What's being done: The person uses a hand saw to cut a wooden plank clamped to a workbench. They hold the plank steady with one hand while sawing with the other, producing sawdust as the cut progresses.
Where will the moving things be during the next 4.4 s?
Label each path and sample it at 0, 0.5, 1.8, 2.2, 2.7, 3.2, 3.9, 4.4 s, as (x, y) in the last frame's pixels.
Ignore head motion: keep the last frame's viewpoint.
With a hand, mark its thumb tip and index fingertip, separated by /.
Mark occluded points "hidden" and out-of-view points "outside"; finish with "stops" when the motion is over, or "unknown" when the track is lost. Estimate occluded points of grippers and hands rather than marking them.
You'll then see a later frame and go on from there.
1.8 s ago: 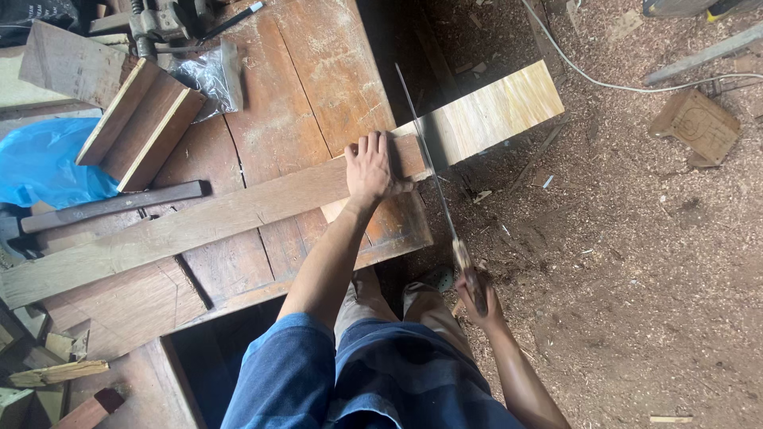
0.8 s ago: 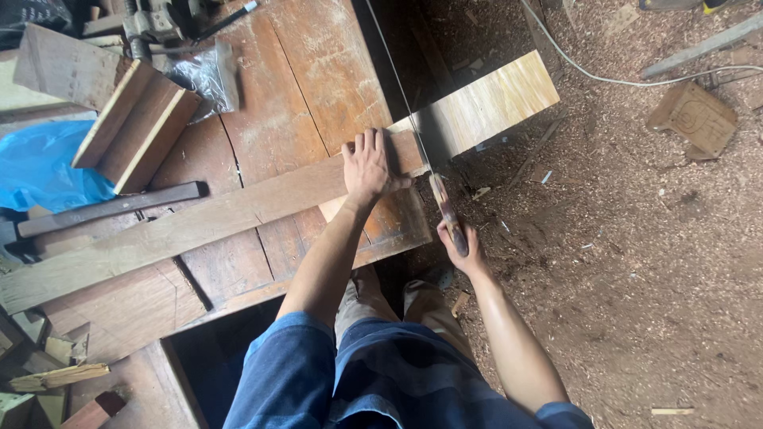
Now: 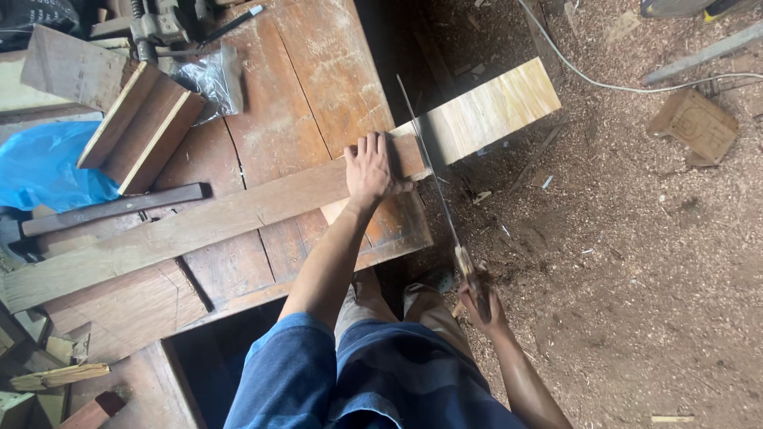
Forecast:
hand saw with wooden handle: (454, 234) (452, 225) (452, 208) (445, 160) (443, 164) (453, 165) (435, 150) (448, 152)
left hand: (412, 190)/(376, 132) (395, 158)/(379, 123) (411, 189)/(375, 135) (413, 192)/(377, 137) (413, 189)/(381, 133) (416, 192)/(381, 137) (419, 192)/(388, 140) (411, 193)/(375, 136)
right hand: (462, 286)/(459, 286) (462, 288)/(461, 281) (471, 277)/(471, 273) (455, 213)/(455, 215) (450, 203)/(453, 206) (460, 197)/(458, 199) (442, 170)/(442, 173) (463, 170)/(460, 177)

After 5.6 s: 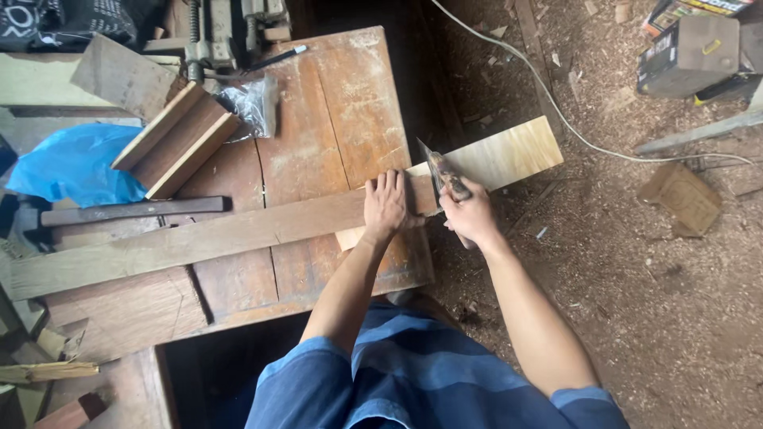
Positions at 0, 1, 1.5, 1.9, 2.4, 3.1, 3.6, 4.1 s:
hand saw with wooden handle: (441, 174) (477, 211) (485, 216) (451, 186) (447, 172) (473, 214) (452, 194) (439, 173)
right hand: (443, 187)/(441, 188) (493, 236)/(487, 239) (510, 260)/(504, 250) (456, 208)/(453, 206) (451, 195)/(448, 193) (491, 258)/(485, 252) (461, 231)/(459, 234) (444, 213)/(444, 210)

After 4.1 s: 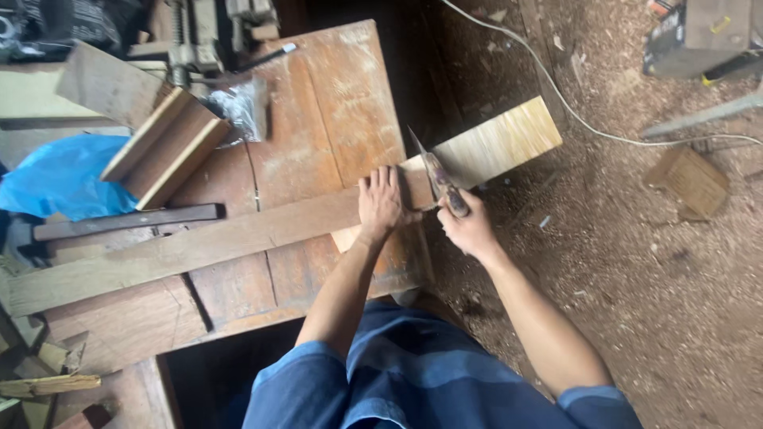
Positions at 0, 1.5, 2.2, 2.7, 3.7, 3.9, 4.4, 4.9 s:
hand saw with wooden handle: (435, 170) (442, 238) (439, 246) (436, 254) (439, 287) (423, 213) (444, 259) (453, 274)
right hand: (442, 211)/(443, 208) (445, 311)/(447, 307) (442, 316)/(447, 320) (445, 323)/(450, 325) (444, 346)/(443, 343) (430, 275)/(428, 273) (451, 320)/(446, 320) (466, 340)/(463, 340)

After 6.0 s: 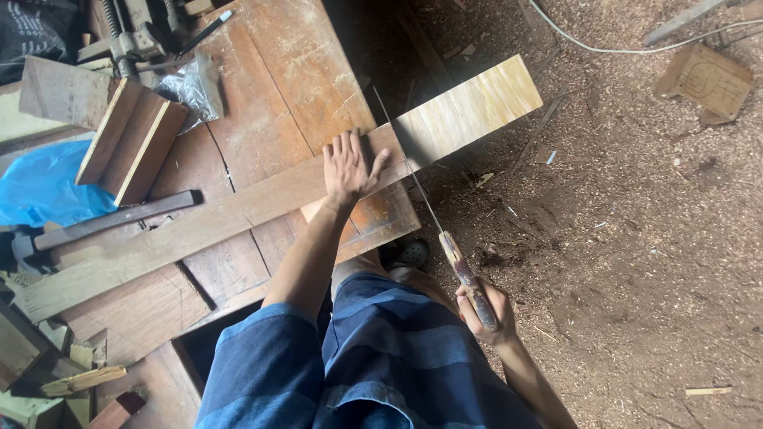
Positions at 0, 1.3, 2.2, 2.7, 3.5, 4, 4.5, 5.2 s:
hand saw with wooden handle: (440, 229) (446, 217) (442, 205) (426, 173) (441, 201) (443, 203) (447, 199) (452, 207)
left hand: (388, 149)/(353, 129) (386, 149)/(360, 146) (389, 149)/(363, 146) (390, 149)/(363, 140) (390, 152)/(366, 149) stops
right hand: (463, 296)/(461, 295) (460, 276)/(457, 281) (464, 271)/(463, 273) (436, 215)/(435, 217) (467, 267)/(463, 266) (470, 273)/(465, 269) (466, 254)/(463, 255) (480, 269)/(475, 269)

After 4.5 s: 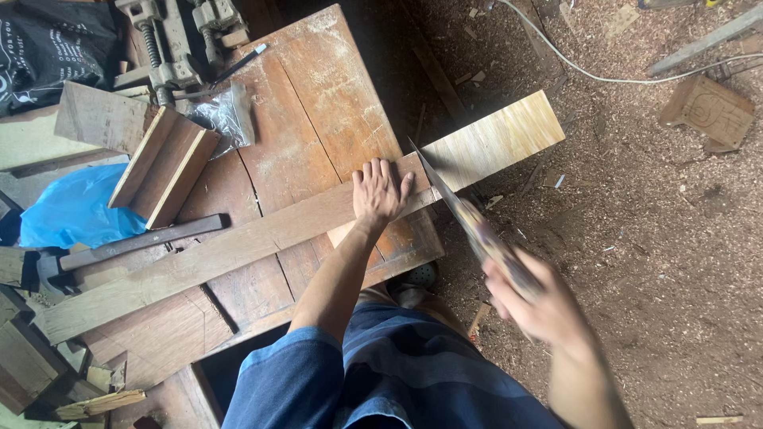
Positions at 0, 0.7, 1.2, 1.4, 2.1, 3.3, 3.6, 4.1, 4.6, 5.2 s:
hand saw with wooden handle: (471, 222) (475, 229) (474, 232) (440, 193) (427, 168) (427, 162) (453, 227) (448, 217) (442, 205) (441, 201)
left hand: (409, 173)/(382, 171) (410, 172)/(384, 168) (411, 174)/(386, 170) (413, 175)/(386, 168) (418, 198)/(390, 153) (407, 208)/(376, 152) (404, 206)/(377, 151) stops
right hand: (490, 276)/(487, 277) (504, 292)/(498, 291) (504, 303)/(500, 303) (452, 241)/(452, 244) (442, 226)/(442, 225) (441, 215)/(442, 216) (468, 284)/(467, 284) (463, 283)/(461, 280) (461, 265)/(458, 271) (458, 261)/(455, 268)

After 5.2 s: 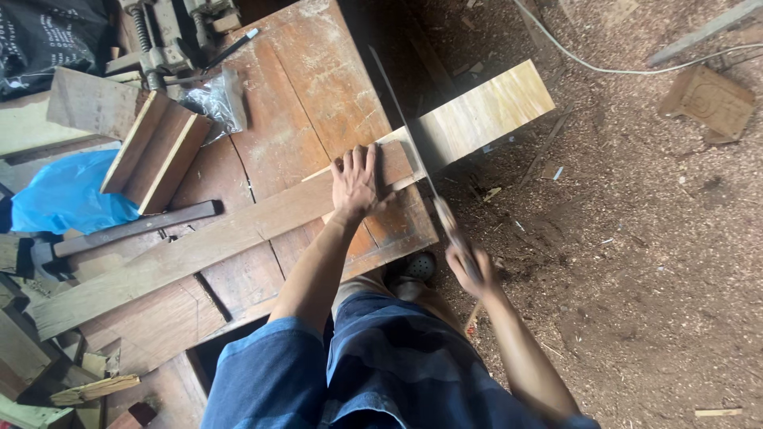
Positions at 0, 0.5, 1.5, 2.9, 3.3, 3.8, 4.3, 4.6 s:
hand saw with wooden handle: (435, 194) (421, 167) (454, 199) (428, 157) (431, 158) (444, 170) (453, 188) (425, 150)
right hand: (451, 254)/(448, 261) (437, 227)/(437, 224) (472, 253)/(472, 256) (438, 193)/(440, 202) (449, 186)/(449, 193) (455, 199)/(454, 207) (473, 229)/(471, 232) (435, 184)/(437, 192)

